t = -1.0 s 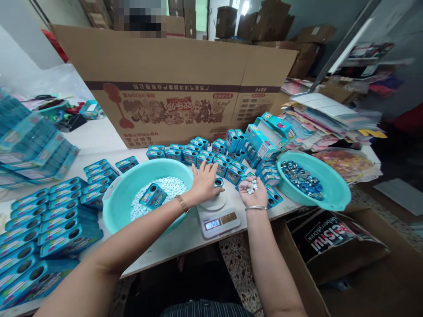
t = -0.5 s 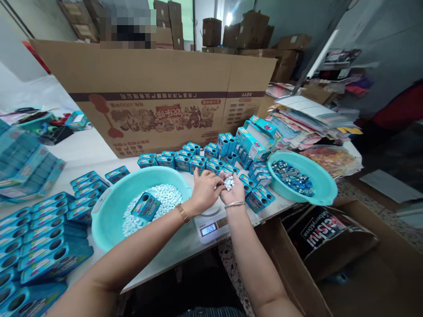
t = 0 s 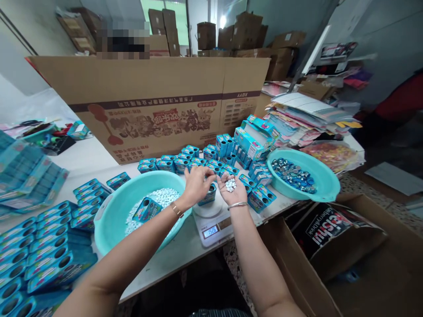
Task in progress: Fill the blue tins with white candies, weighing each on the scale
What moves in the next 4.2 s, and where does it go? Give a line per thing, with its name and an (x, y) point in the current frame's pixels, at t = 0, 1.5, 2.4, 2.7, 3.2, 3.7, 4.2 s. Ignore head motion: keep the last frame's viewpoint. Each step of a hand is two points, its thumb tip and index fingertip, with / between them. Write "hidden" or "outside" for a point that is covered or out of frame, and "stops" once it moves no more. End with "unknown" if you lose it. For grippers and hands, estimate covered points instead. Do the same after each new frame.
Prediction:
blue candy tin: (209, 193) (112, 176) stops
blue candy tin: (147, 211) (147, 211) (183, 184) (209, 192) (204, 195) (204, 195) (208, 190)
handful of white candies: (231, 185) (249, 196) (255, 206) (260, 208) (249, 196) (233, 179) (215, 176)
left hand: (214, 178)/(214, 179) (114, 171)/(116, 172) (185, 187)/(182, 176) (212, 198)/(212, 186) (162, 212)/(142, 187) (191, 204)/(181, 179) (212, 194)/(212, 184)
right hand: (234, 176)/(234, 177) (249, 190)/(256, 183) (253, 194)/(256, 198) (259, 196)/(261, 199) (251, 184)/(251, 188) (234, 166)/(233, 172) (221, 158)/(216, 168)

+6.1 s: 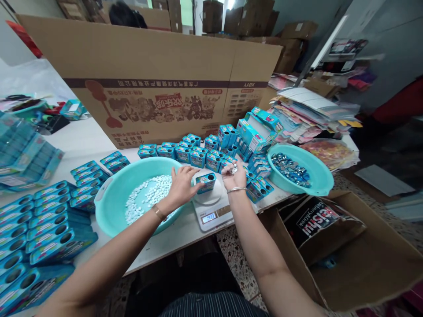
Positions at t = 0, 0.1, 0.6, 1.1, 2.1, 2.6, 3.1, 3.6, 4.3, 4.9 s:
handful of white candies: (233, 169) (226, 166) (225, 165) (257, 172) (222, 163) (241, 171) (251, 178) (247, 179) (229, 164) (225, 162)
left hand: (203, 182)/(201, 171) (209, 184)/(207, 171) (207, 183)/(204, 170) (197, 182)/(196, 173) (202, 182)/(202, 183) (203, 180)/(202, 181) (211, 175)/(211, 176) (199, 175)/(199, 175) (201, 167)/(201, 166) (213, 188)/(210, 170)
right hand: (239, 157)/(235, 164) (233, 154)/(228, 161) (233, 153)/(228, 160) (260, 163)/(260, 168) (229, 153)/(224, 159) (245, 163)/(245, 167) (254, 167)/(253, 173) (250, 168)/(251, 174) (233, 154)/(230, 161) (231, 150)/(225, 158)

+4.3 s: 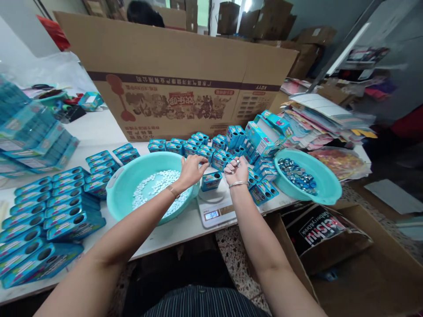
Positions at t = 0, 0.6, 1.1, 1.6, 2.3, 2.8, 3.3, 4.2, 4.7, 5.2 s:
handful of white candies: (236, 164) (232, 162) (226, 163) (227, 164) (227, 166) (227, 166) (230, 164) (228, 164) (262, 173) (267, 192)
left hand: (208, 164)/(209, 164) (218, 187)/(216, 169) (219, 179)/(220, 173) (219, 180)/(221, 171) (220, 180)/(220, 173) (221, 182)/(219, 167) (221, 184)/(216, 165) (221, 182)/(219, 168) (205, 181)/(201, 165) (198, 175)/(200, 172)
right hand: (240, 154)/(238, 161) (239, 151)/(233, 158) (233, 151)/(228, 160) (235, 152)/(229, 161) (231, 156)/(230, 157) (232, 157)/(231, 159) (233, 154)/(233, 157) (234, 155)/(231, 158) (264, 166)/(265, 168) (270, 185)/(270, 187)

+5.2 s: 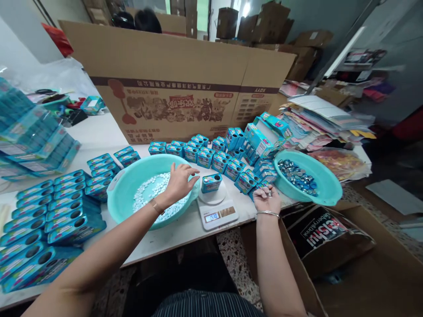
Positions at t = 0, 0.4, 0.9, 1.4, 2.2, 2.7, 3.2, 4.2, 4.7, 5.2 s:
blue candy tin: (211, 183) (212, 183) (215, 178) (86, 191) hidden hidden hidden (82, 238) stops
blue candy tin: (174, 151) (174, 151) (174, 151) (174, 151) (174, 151) (172, 151) (183, 131) (214, 190) (212, 184) (212, 184)
blue candy tin: (178, 144) (178, 144) (178, 144) (178, 144) (178, 144) (178, 146) (186, 123) (216, 178) (167, 211) (111, 247)
handful of white candies: (267, 193) (263, 193) (264, 194) (258, 195) (248, 193) (257, 203) (259, 202) (260, 217) (260, 210) (219, 203)
left hand: (198, 176)/(200, 174) (208, 179)/(208, 183) (221, 188)/(219, 174) (95, 195)/(85, 185) (107, 211)/(87, 184) (174, 155)/(184, 141) (182, 137)/(183, 121) (210, 193)/(219, 178) (170, 217)/(169, 188) (113, 247)/(110, 232)
right hand: (270, 186)/(270, 188) (267, 183)/(266, 188) (263, 184)/(264, 189) (256, 189)/(260, 189) (247, 188)/(249, 188) (257, 195)/(257, 197) (258, 193)/(259, 195) (261, 205)/(260, 209) (260, 197)/(261, 203) (161, 182)/(164, 183)

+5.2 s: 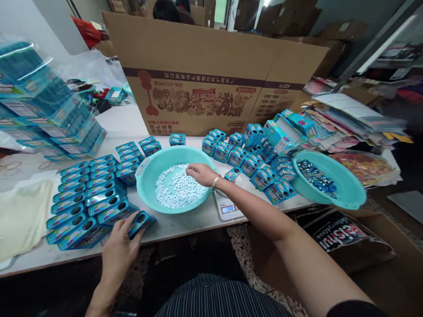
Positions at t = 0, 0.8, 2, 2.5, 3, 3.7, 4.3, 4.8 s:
blue candy tin: (140, 225) (145, 217) stops
handful of white candies: (237, 195) (178, 179) (247, 160) (246, 160) (256, 158) (259, 159) (248, 160) (249, 159)
left hand: (142, 225)/(139, 212) (147, 220)/(142, 205) (238, 176)/(237, 170) (240, 175)/(239, 167) (239, 178)/(235, 165) (237, 178)/(234, 162) (240, 175)/(240, 166) (241, 175)/(241, 166)
right hand: (185, 170)/(187, 172) (172, 171)/(169, 174) (256, 144)/(249, 151) (256, 143)/(248, 151) (258, 145)/(257, 152) (264, 145)/(261, 153) (258, 145)/(251, 153) (258, 145)/(252, 153)

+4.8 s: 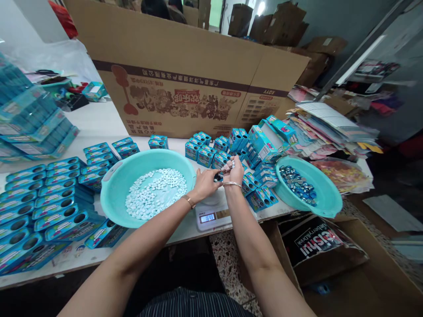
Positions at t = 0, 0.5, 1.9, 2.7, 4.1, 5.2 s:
blue candy tin: (217, 178) (215, 179) (212, 183) (212, 183) (141, 124) (124, 134)
handful of white candies: (230, 166) (244, 166) (230, 166) (253, 168) (238, 175) hidden
left hand: (222, 182)/(222, 172) (218, 185)/(216, 170) (216, 178)/(220, 165) (208, 169)/(210, 159) (143, 122)/(143, 116) (178, 173)/(183, 173)
right hand: (239, 151)/(233, 159) (250, 157)/(247, 160) (241, 154)/(234, 160) (258, 158)/(256, 164) (240, 164)/(239, 169) (181, 164)/(177, 175)

